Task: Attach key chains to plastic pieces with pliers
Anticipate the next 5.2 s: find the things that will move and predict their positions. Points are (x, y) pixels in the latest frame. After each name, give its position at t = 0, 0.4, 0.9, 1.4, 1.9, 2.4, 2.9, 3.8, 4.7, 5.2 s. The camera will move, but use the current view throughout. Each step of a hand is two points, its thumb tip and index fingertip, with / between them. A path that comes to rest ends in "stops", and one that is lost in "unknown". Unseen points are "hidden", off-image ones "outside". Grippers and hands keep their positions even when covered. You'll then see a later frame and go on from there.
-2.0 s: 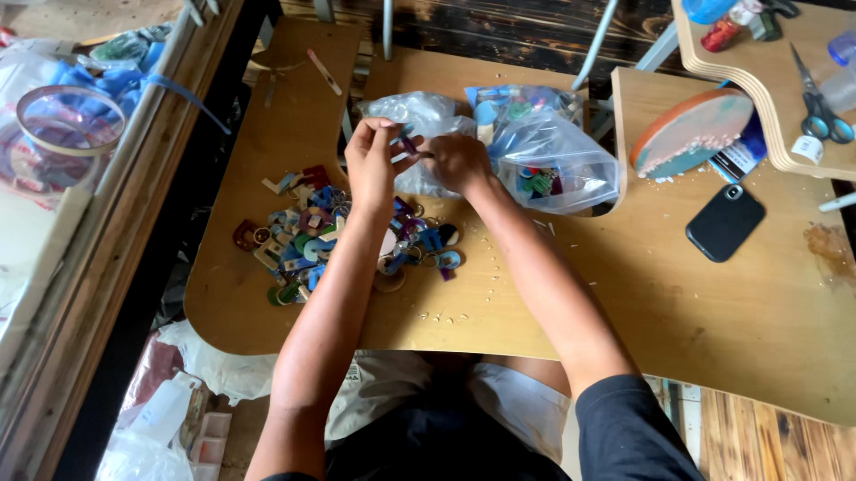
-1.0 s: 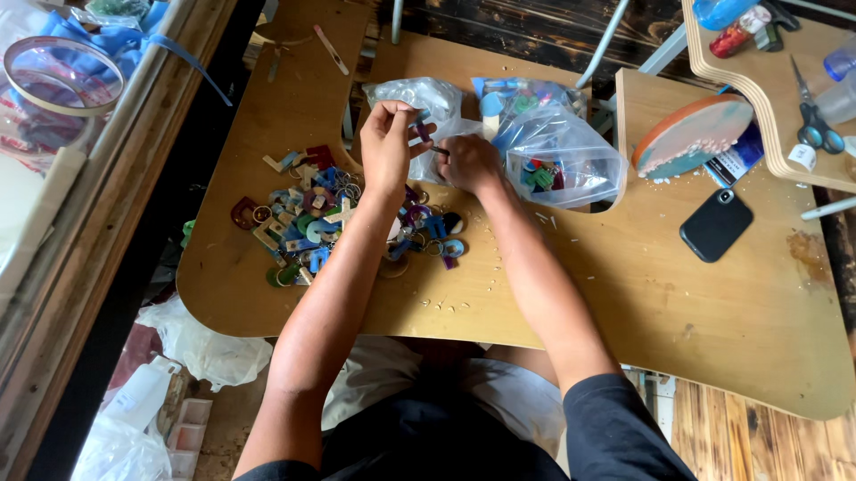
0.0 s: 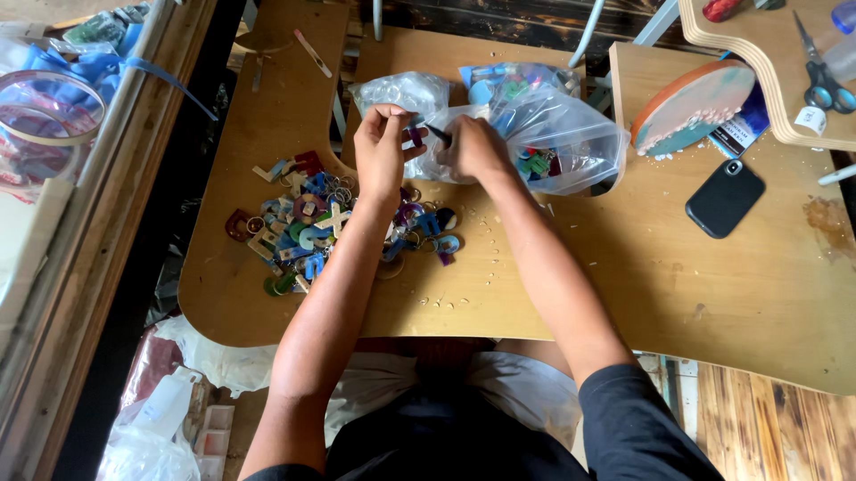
black and yellow pliers: (440, 135) (475, 103) (469, 131) (521, 182) (517, 195) (510, 212) (506, 208) (521, 202) stops
maroon and blue letter piece: (415, 135) (441, 161) (437, 159) (454, 165) (457, 187) (459, 193) (460, 192) (481, 187) (477, 202) (481, 199)
metal key chain: hidden hidden hidden hidden hidden (483, 185) (480, 186) (492, 199) (492, 205) (496, 193)
small clear bag of key rings: (441, 147) (452, 136) stops
left hand: (404, 114)/(406, 117) (438, 137)/(443, 140) (436, 140)/(441, 142) (462, 145)/(460, 150) (473, 174)/(467, 175) (475, 186)/(470, 184) (477, 186)/(471, 184) (494, 176)/(492, 171) (490, 192)/(494, 186) (492, 189)/(497, 180)
right hand: (448, 159)/(447, 158) (460, 136)/(462, 134) (455, 160)/(461, 159) (503, 198)/(497, 192) (506, 205)/(507, 216) (498, 214)/(506, 230) (501, 214)/(516, 224) (513, 205)/(532, 216) stops

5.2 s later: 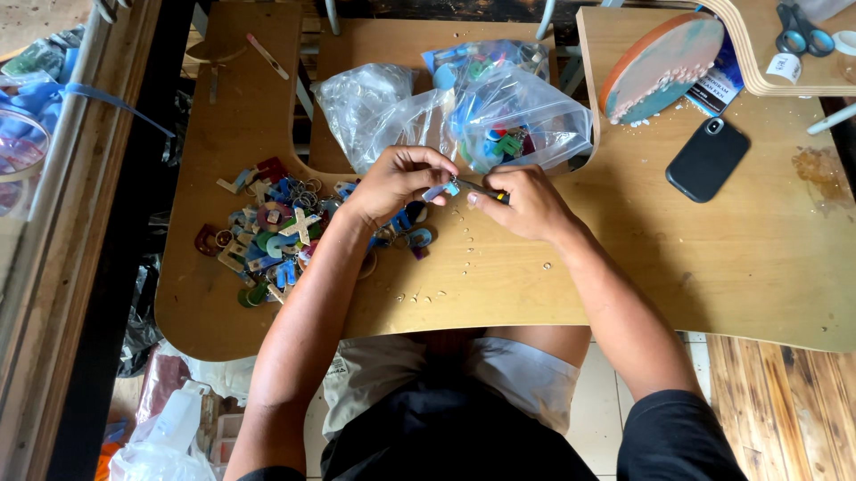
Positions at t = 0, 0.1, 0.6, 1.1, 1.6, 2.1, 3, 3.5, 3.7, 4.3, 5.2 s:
black and yellow pliers: (486, 191) (486, 190) (491, 184) (486, 183) (487, 182) (486, 180) (498, 175) (492, 183) stops
maroon and blue letter piece: (441, 190) (442, 189) (441, 178) (428, 170) (428, 171) (431, 175) (424, 177) (438, 181) (437, 182) (439, 171) (441, 173)
left hand: (450, 178)/(456, 168) (450, 176)/(456, 166) (448, 168)/(450, 164) (451, 178)/(451, 176) (450, 179)/(448, 179) (453, 179)/(451, 180) (427, 157)/(438, 175) (438, 173)/(446, 175) (439, 174)/(450, 174) (449, 180)/(460, 171) (450, 178)/(462, 172)
right hand: (473, 197)/(500, 204) (475, 194)/(500, 202) (484, 187)/(501, 195) (489, 188)/(496, 188) (486, 191)/(490, 185) (494, 181)/(502, 182) (492, 174)/(505, 177) (483, 185)/(497, 183) (486, 189)/(496, 186) stops

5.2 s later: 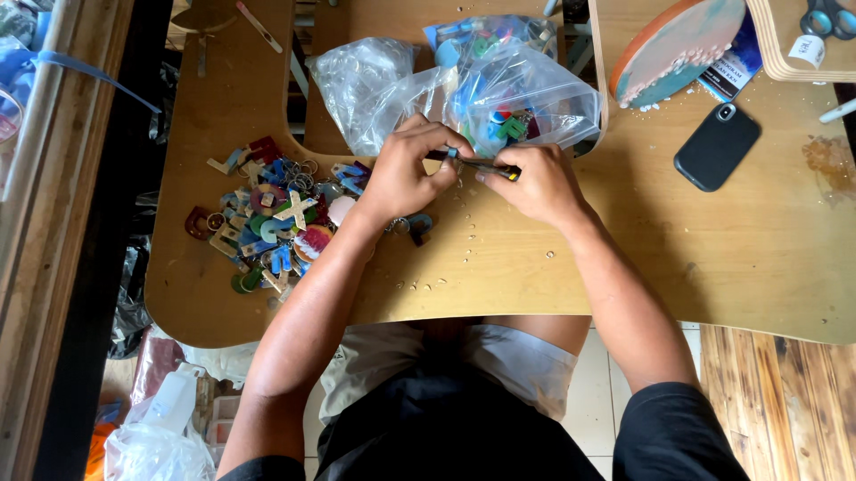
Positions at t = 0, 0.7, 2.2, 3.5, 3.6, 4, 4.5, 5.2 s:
black and yellow pliers: (494, 167) (493, 165) (497, 161) (505, 157) (502, 155) (490, 174) (522, 132) hidden
maroon and blue letter piece: (445, 155) (449, 167) (446, 155) (461, 148) (450, 144) (438, 147) hidden hidden
metal key chain: (459, 175) hidden hidden (473, 153) (467, 150) hidden hidden hidden
left hand: (455, 161)/(468, 155) (448, 164)/(464, 158) (461, 157)/(461, 156) (470, 168)/(471, 140) (461, 161)/(462, 135) (439, 160)/(447, 146) (372, 197)/(357, 202) (382, 168)/(377, 162)
right hand: (485, 176)/(497, 173) (497, 172)/(506, 166) (500, 166)/(508, 160) (487, 159)/(506, 167) (490, 160)/(504, 164) (493, 184)/(485, 169) (528, 143)/(523, 131) (493, 78)/(481, 65)

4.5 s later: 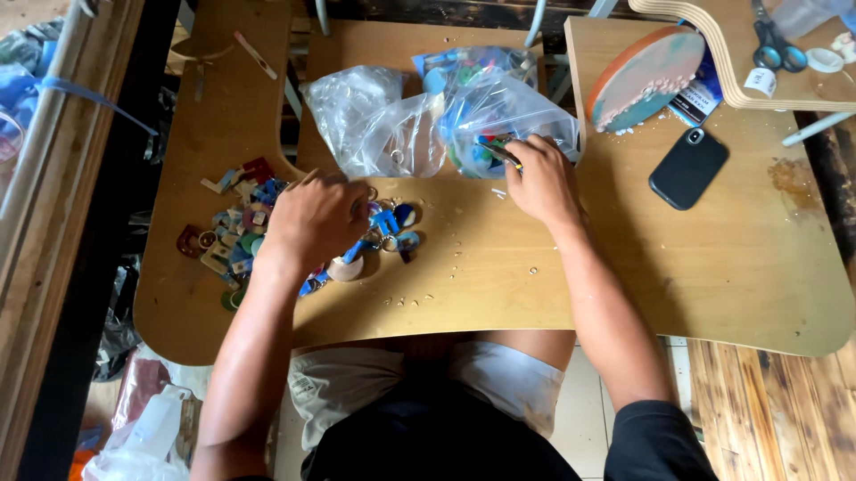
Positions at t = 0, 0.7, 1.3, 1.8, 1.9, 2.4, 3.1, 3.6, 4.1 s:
black and yellow pliers: (506, 155) hidden hidden hidden hidden hidden (527, 126) (510, 117) hidden
clear bag of colorful plastic pieces: (511, 123) (498, 115) (498, 116) (499, 117) (497, 118) (501, 118) (500, 121) (505, 120) (488, 113)
left hand: (362, 217)/(347, 221) (371, 189)/(367, 183) (377, 184)/(373, 178) (383, 183)/(376, 180) (383, 183)/(376, 180) (384, 185)/(376, 181) (391, 192)/(383, 185) stops
right hand: (512, 165)/(506, 154) (478, 105)/(467, 93) (478, 96)/(477, 94) (472, 96)/(475, 93) (475, 99)/(474, 97) (469, 99)/(474, 95) (507, 138)/(503, 129) (490, 110)/(495, 104) (455, 107)/(463, 94)

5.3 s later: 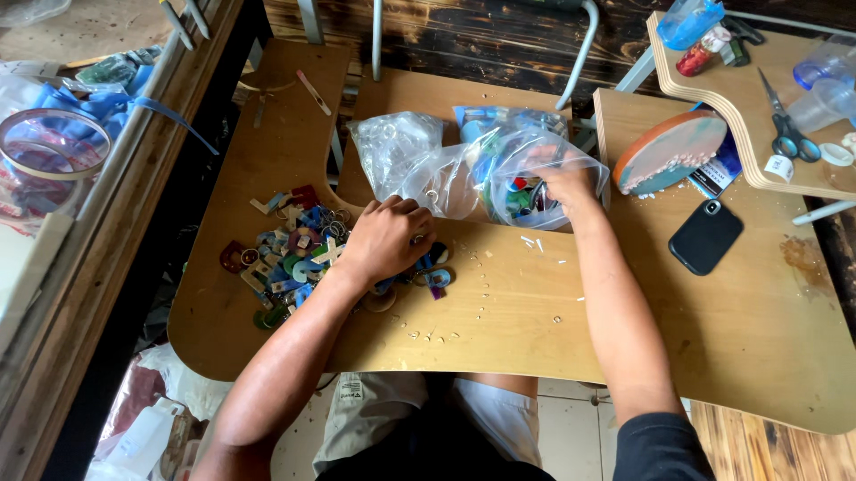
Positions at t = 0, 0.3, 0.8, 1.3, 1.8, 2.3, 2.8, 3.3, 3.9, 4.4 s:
clear bag of colorful plastic pieces: (544, 178) (542, 178) (531, 166) (532, 170) (540, 175) stops
right hand: (525, 164)/(532, 154) (521, 167)/(526, 166) (500, 153)/(513, 157) (511, 147)/(511, 143) (531, 155)/(531, 155) (537, 167)/(536, 162) (537, 173)/(533, 164) (533, 170)/(533, 164) (532, 161)/(529, 160) (522, 158)/(528, 160)

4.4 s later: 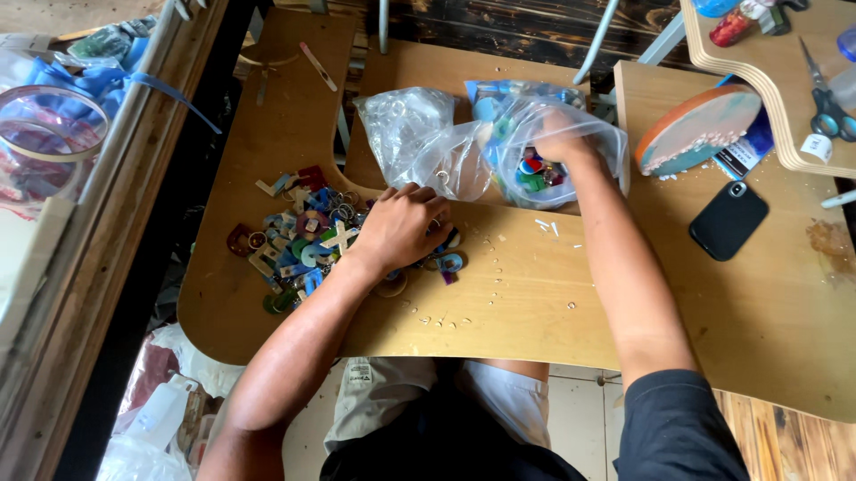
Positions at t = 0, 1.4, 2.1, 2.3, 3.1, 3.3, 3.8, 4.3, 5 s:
black and yellow pliers: hidden hidden hidden hidden hidden hidden (608, 204) (544, 233) (539, 221)
clear bag of colorful plastic pieces: (558, 154) (573, 144) (564, 153) (564, 157) stops
blue and cream surfboard-shaped piece: hidden hidden hidden hidden (552, 162) (553, 163) (577, 214) (510, 224) hidden
left hand: (446, 224)/(439, 218) (446, 227)/(442, 215) (446, 228)/(442, 220) (447, 227)/(445, 219) (447, 228)/(446, 220) (447, 227)/(445, 219) (450, 230)/(449, 218) (507, 243)/(504, 223) (440, 164)/(435, 167)
right hand: (536, 136)/(543, 138) (542, 120)/(547, 117) (568, 163)/(568, 153) (566, 161)/(569, 157) (574, 158)/(584, 146) (573, 159)/(585, 146) (581, 183)/(576, 173) (520, 220)/(521, 204) (513, 236)/(509, 235)

